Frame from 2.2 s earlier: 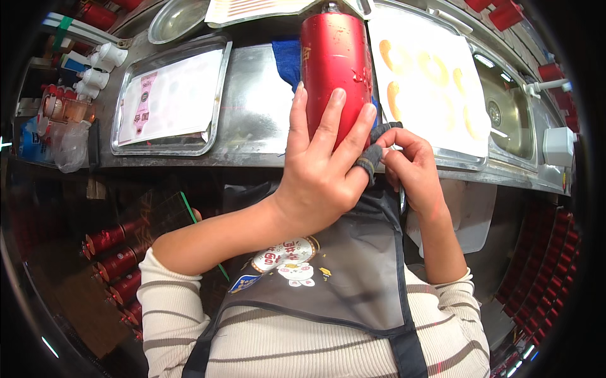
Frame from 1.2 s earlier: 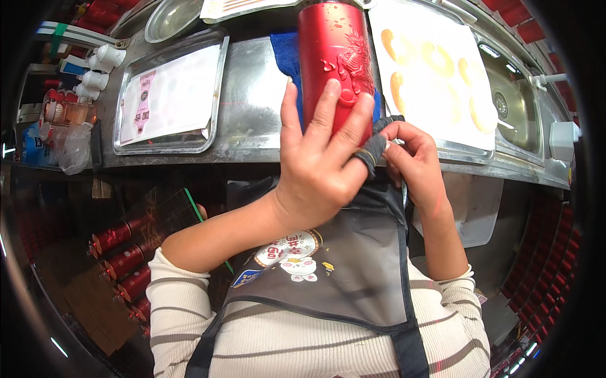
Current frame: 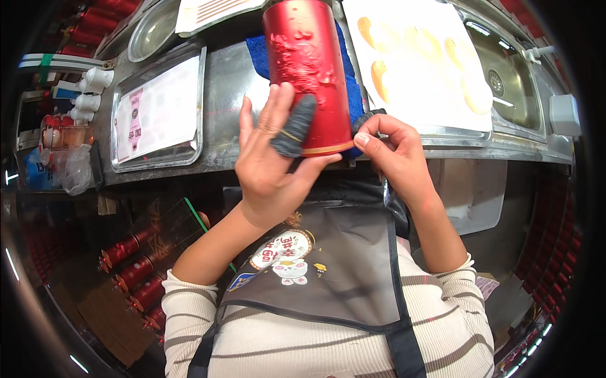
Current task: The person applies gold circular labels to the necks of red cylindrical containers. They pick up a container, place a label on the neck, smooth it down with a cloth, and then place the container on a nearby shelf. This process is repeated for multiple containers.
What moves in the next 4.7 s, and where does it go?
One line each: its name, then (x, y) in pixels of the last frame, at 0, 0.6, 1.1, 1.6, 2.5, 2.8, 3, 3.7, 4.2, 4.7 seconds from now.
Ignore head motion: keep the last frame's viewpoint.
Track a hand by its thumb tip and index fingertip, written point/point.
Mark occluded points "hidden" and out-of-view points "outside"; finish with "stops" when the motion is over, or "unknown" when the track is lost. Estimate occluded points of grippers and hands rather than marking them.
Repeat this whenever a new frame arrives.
red cylindrical bottle: (308, 74) (312, 76) (309, 66) (310, 75) (298, 75) (297, 70) (300, 76) (312, 79) (315, 71) (322, 65)
thin gold strip label: (329, 149) (321, 152) (326, 151) (330, 151) (303, 154) (308, 150) (312, 148) (319, 154) (329, 147) hidden
dark flat scraper: (385, 189) (357, 202) (375, 196) (349, 170) (344, 197) (368, 193) (367, 193) (366, 193) (364, 193) (333, 177)
left hand: (330, 156)/(311, 106) (305, 176)/(298, 149) (338, 155)/(342, 129) (306, 174)/(288, 141) (308, 170)/(310, 156) (320, 172)/(330, 158) (292, 157)/(301, 120) (323, 152)/(276, 95) (310, 134)/(283, 89) (302, 152)/(298, 111)
right hand: (356, 135)/(361, 142) (330, 148)/(360, 134) (361, 150)/(361, 134) (315, 153)/(351, 114) (344, 144)/(342, 121) (373, 148)/(368, 132) (353, 178)/(341, 173) (361, 179)/(355, 170) (349, 181)/(343, 171) (331, 169)/(324, 153)

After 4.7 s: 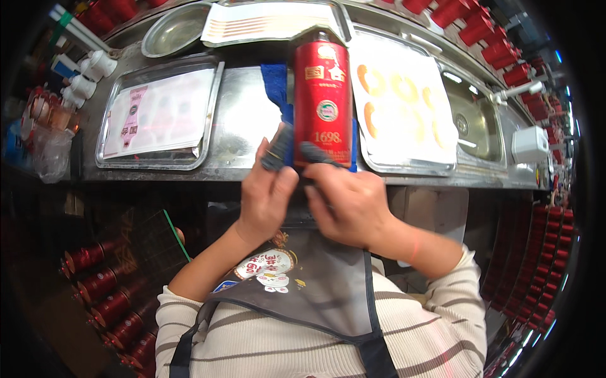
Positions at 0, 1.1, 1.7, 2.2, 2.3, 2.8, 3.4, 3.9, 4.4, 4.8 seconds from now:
red cylindrical bottle: (322, 99) (341, 107) (132, 300) (162, 376) (160, 372) hidden hidden hidden hidden hidden
red cylindrical bottle: hidden hidden hidden hidden hidden hidden outside outside (147, 30) (132, 57)
dark flat scraper: (320, 196) hidden hidden hidden hidden hidden (415, 109) (383, 90) (334, 76) (331, 103)
left hand: (295, 171)/(294, 137) (327, 27)/(317, 39) (116, 309)/(117, 313) outside outside (108, 343)/(109, 346) outside outside (152, 53)/(155, 19) (119, 101)/(154, 41)
right hand: (318, 190)/(315, 173) (336, 165)/(360, 106) (265, 170)/(201, 143) (285, 131)/(257, 98) (287, 136)/(259, 103) (280, 142)/(268, 119) (385, 76)/(366, 66) (356, 69)/(344, 66) (299, 59)/(290, 59) (296, 77)/(289, 72)

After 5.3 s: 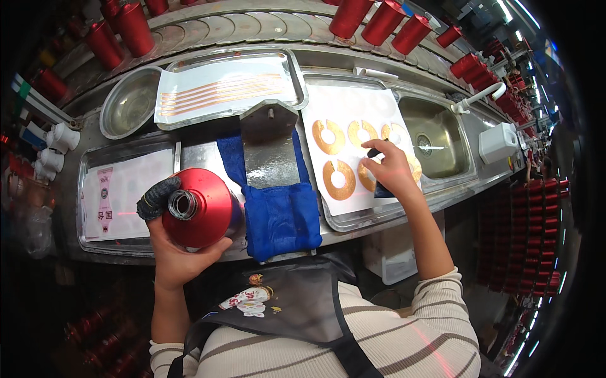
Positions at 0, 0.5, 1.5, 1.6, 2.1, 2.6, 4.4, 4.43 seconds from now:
red cylindrical bottle: (202, 210) (203, 217) (197, 224) (197, 224) (197, 224) (211, 213) (213, 222) (213, 223)
gold ring-shaped label: (329, 136) (338, 108) (343, 146) (337, 179) (282, 209) (245, 178) (252, 193) (250, 193)
dark flat scraper: (383, 189) (374, 120) (373, 203) (362, 246) (308, 299) (265, 260) (258, 234) (258, 234)
left hand: (226, 242)/(173, 188) (234, 255)/(182, 191) (228, 270)/(157, 218) (235, 298)/(195, 269) (211, 276)/(184, 247) (173, 213)/(176, 175) (209, 245)/(184, 195) (208, 245)/(184, 195)
right hand: (364, 161)/(366, 147) (350, 107)/(354, 86) (347, 158)/(338, 141) (329, 197)/(319, 170) (270, 253)/(258, 206) (244, 213)/(248, 149) (237, 223)/(236, 151) (237, 222)/(235, 152)

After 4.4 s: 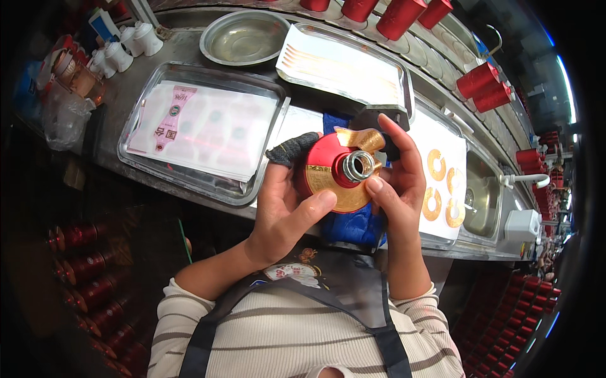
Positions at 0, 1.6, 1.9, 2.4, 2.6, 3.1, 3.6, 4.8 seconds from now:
red cylindrical bottle: (336, 176) (335, 173) (330, 167) (328, 168) (331, 175) (322, 170) (335, 178) (327, 174)
gold ring-shaped label: (345, 175) (344, 174) (343, 172) (335, 166) (336, 170) (330, 170) (335, 177) (327, 173)
dark flat scraper: (376, 203) hidden hidden (376, 205) (376, 208) (377, 219) (377, 234) (365, 236)
left hand: (329, 194)/(317, 136) (316, 205)/(319, 157) (336, 231)/(322, 185) (350, 220)/(337, 204) (343, 201)/(311, 149) (334, 212)/(304, 133) (336, 201)/(330, 126) (327, 220)/(323, 135)
right hand: (368, 181)/(380, 123) (352, 195)/(381, 119) (351, 187)/(378, 115) (358, 151)/(359, 107) (356, 159)/(361, 115) (362, 168)/(376, 112) (370, 183)/(384, 124) (349, 186)/(356, 157)

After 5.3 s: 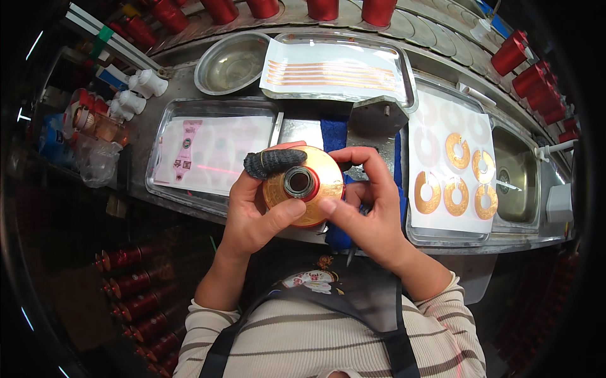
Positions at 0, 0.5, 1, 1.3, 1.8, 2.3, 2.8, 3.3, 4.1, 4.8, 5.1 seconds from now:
gold ring-shaped label: (302, 186) (302, 187) (302, 187) (303, 187) (305, 185) (305, 185) (304, 183) (313, 181) (311, 181) (306, 180) (304, 176)
dark flat scraper: (358, 232) (352, 230) (354, 215) (359, 208) (382, 199) (372, 187) (377, 180) (349, 227) (378, 180) (368, 179) (360, 186)
left hand: (300, 204)/(295, 148) (300, 209)/(297, 149) (298, 208)/(293, 147) (301, 210)/(295, 148) (310, 213)/(297, 148) (315, 211)/(299, 145) (314, 212)/(301, 148) (322, 229)/(304, 155) (316, 225)/(297, 149) stops
right hand: (325, 199)/(334, 161) (319, 198)/(333, 158) (314, 202)/(332, 158) (317, 201)/(334, 157) (378, 144)/(362, 144) (357, 183)/(371, 162) (365, 171)/(382, 157) (350, 237)/(330, 224) (366, 164)/(380, 152) (360, 164)/(373, 153) (347, 177)/(363, 161)

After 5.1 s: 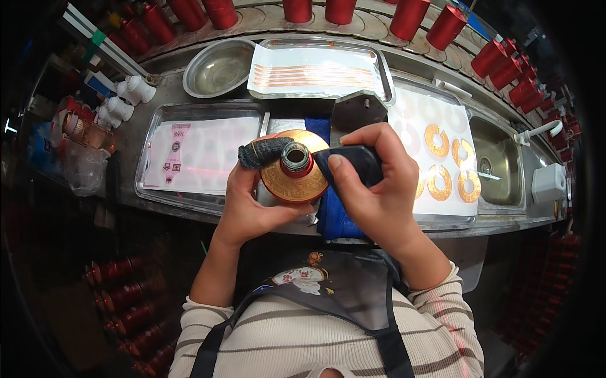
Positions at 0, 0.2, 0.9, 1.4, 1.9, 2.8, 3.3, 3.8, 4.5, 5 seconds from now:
red cylindrical bottle: (294, 168) (300, 169) (304, 160) (305, 148) (317, 149) (310, 155) (301, 158) (308, 150) (302, 151) (295, 152)
gold ring-shaped label: (294, 166) (300, 168) (309, 154) (309, 142) (322, 143) (317, 150) (311, 148) (312, 145) (302, 147) (296, 150)
dark flat scraper: (348, 167) (372, 152) (342, 170) (340, 164) (342, 163) (340, 178) (340, 176) (341, 173) (327, 180) (344, 129)
left hand: (310, 210)/(285, 142) (311, 206)/(290, 143) (328, 194)/(297, 135) (336, 170)/(286, 131) (327, 189)/(295, 121) (341, 195)/(286, 122) (319, 198)/(275, 123) (324, 186)/(282, 125) (328, 174)/(281, 136) (312, 188)/(281, 131)
right hand: (336, 160)/(349, 145) (362, 142)/(372, 131) (345, 182)/(338, 168) (336, 179)/(328, 161) (334, 176)/(331, 158) (332, 189)/(328, 175) (330, 187)/(330, 174) (329, 183)/(330, 171) (328, 193)/(318, 181) (325, 124)/(335, 112)

